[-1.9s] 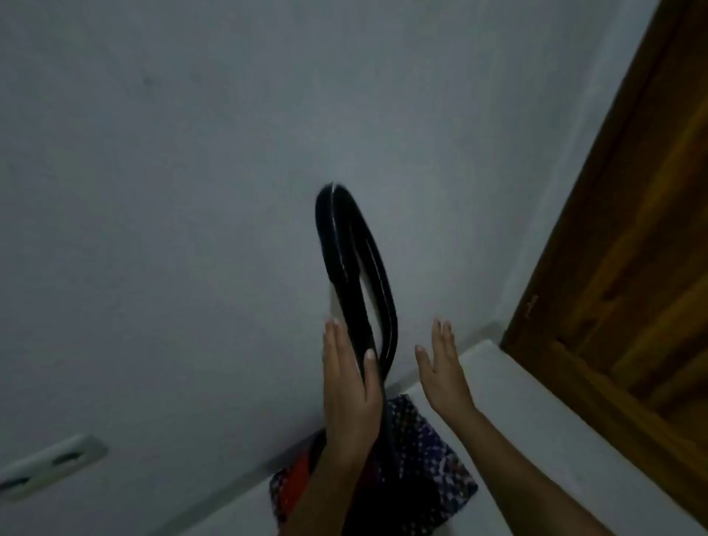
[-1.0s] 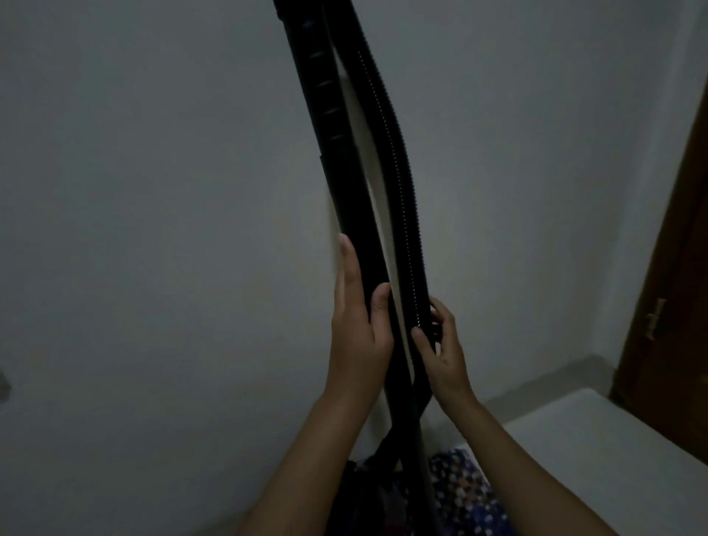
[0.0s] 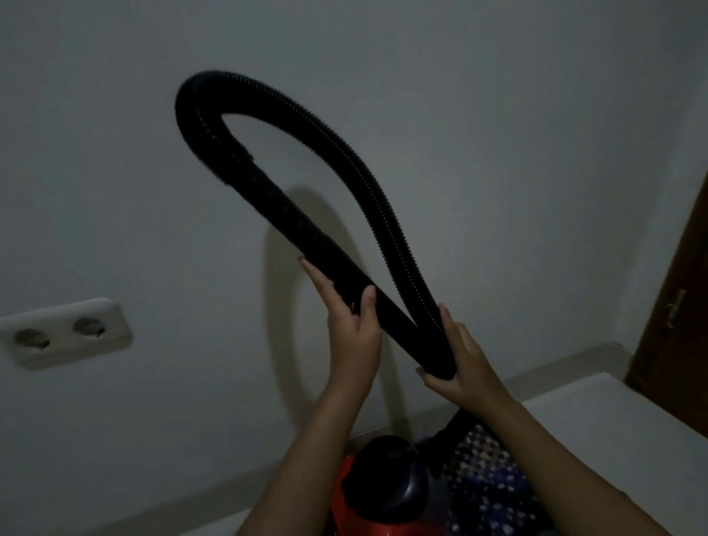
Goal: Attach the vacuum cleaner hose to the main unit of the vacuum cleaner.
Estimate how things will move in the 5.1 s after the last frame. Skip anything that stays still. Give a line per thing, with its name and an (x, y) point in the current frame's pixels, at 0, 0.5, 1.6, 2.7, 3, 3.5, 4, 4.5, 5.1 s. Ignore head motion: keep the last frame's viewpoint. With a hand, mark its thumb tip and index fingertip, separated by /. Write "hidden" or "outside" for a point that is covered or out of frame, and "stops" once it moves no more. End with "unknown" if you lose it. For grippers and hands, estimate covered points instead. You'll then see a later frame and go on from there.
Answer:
black vacuum wand with hose and floor nozzle: (418, 343) (417, 352) (457, 112) hidden hidden hidden hidden hidden hidden
red and black vacuum cleaner main unit: (385, 504) (385, 504) (314, 526) hidden hidden outside outside outside outside
left hand: (373, 281)/(307, 247) (366, 319)/(323, 290) (342, 462)/(369, 404) unknown
right hand: (415, 367)/(441, 297) (412, 371)/(431, 314) (439, 217)/(500, 130) unknown

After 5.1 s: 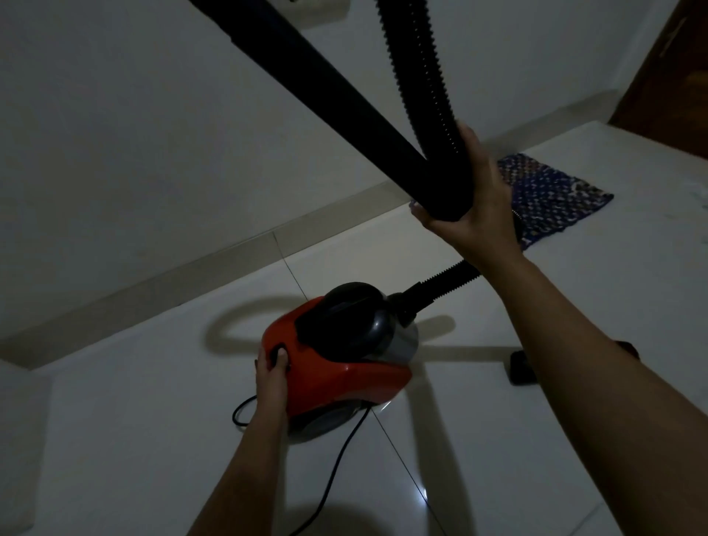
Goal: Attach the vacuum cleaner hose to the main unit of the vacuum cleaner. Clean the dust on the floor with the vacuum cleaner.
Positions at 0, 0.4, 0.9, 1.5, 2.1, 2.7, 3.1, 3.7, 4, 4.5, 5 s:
black vacuum wand with hose and floor nozzle: (437, 192) (429, 193) (454, 192) (493, 192) (533, 224) (495, 224) (478, 242) (570, 325) (647, 327) (658, 410) outside
left hand: (285, 343)/(272, 333) (283, 347)/(270, 334) (284, 308)/(272, 300) (461, 170)/(464, 137) (502, 195)/(522, 161) (488, 208)/(479, 181) (462, 242)/(468, 212) (584, 349)/(580, 324) (676, 371)/(638, 310) outside/(679, 440) unknown
right hand: (414, 205)/(459, 123) (409, 204)/(450, 127) (429, 210)/(475, 127) (464, 214)/(523, 112) (502, 245)/(569, 148) (486, 246)/(490, 198) (482, 252)/(475, 223) (576, 307)/(600, 323) (632, 307)/(642, 319) (609, 385)/(628, 386) outside

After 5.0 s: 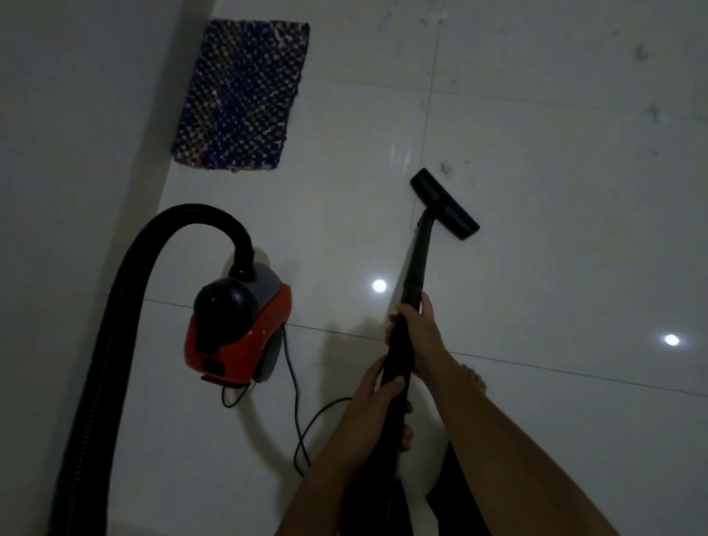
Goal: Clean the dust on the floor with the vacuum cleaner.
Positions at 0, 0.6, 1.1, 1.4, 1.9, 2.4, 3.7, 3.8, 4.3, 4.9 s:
black vacuum wand with hose and floor nozzle: (408, 307) (457, 239) (428, 181) (386, 149) (339, 52) outside outside outside outside outside
left hand: (405, 379)/(400, 353) (466, 288)/(467, 276) (445, 214)/(448, 210) (401, 185)/(398, 182) (342, 69)/(343, 80) outside outside outside outside outside
right hand: (393, 308)/(407, 288) (435, 244)/(447, 228) (406, 198)/(424, 177) (375, 170)/(388, 148) (332, 82)/(346, 67) outside outside outside outside outside

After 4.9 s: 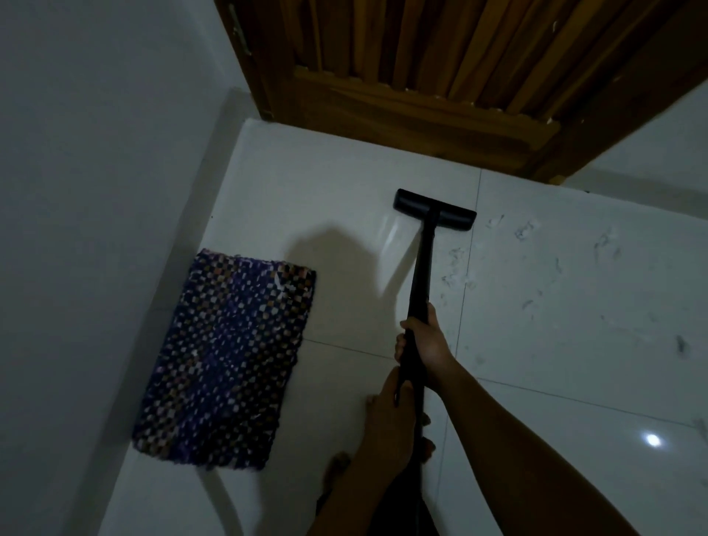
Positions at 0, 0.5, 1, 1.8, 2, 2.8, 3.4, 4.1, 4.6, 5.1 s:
black vacuum wand with hose and floor nozzle: (417, 313) (440, 366) (457, 454) outside outside outside outside (482, 360) (553, 291) (609, 295)
left hand: (411, 374)/(418, 362) (440, 448)/(443, 424) outside/(464, 529) outside outside outside outside (488, 432)/(487, 418) (582, 344)/(591, 337) (644, 350)/(633, 340)
right hand: (400, 325)/(407, 301) (418, 375)/(424, 348) (429, 452)/(436, 417) outside outside outside outside/(461, 525) (458, 371)/(470, 334) (522, 305)/(529, 278) (573, 309)/(577, 281)

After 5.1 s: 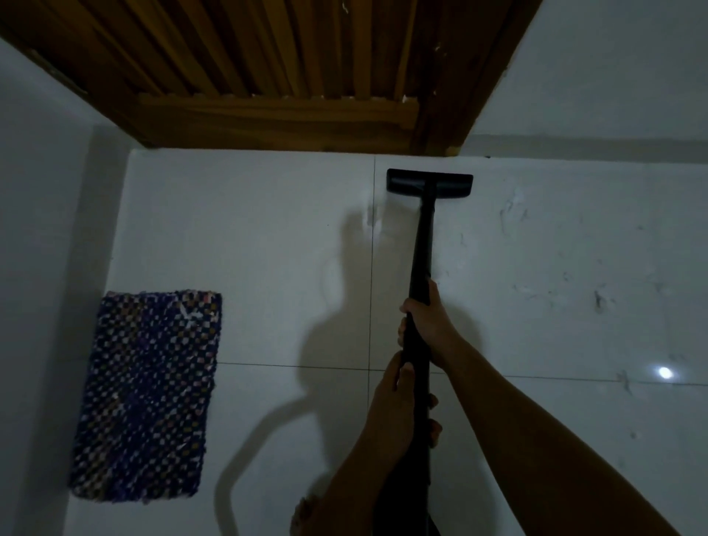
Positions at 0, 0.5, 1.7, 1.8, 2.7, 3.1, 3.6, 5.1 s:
black vacuum wand with hose and floor nozzle: (419, 295) (427, 359) outside outside outside outside outside (624, 295)
left hand: (416, 360)/(425, 344) (420, 438)/(430, 419) outside outside outside outside outside (665, 355)/(656, 343)
right hand: (401, 310)/(415, 277) (407, 370)/(419, 336) outside/(439, 502) outside/(437, 525) outside outside outside (590, 306)/(594, 273)

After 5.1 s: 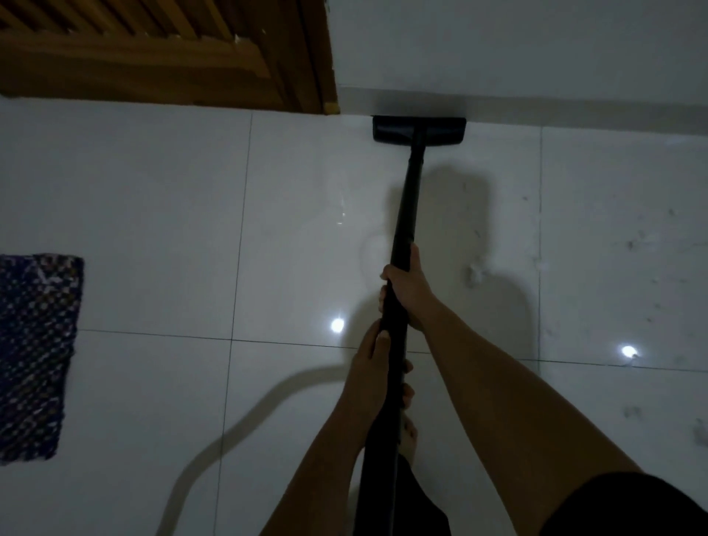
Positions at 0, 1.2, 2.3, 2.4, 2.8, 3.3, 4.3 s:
black vacuum wand with hose and floor nozzle: (399, 263) (483, 332) (498, 477) (499, 502) outside outside outside
left hand: (392, 327)/(404, 315) (483, 421)/(485, 396) outside outside outside outside outside
right hand: (381, 276)/(403, 241) (453, 338)/(474, 301) (464, 468)/(482, 419) (467, 494)/(482, 443) outside/(497, 493) outside outside

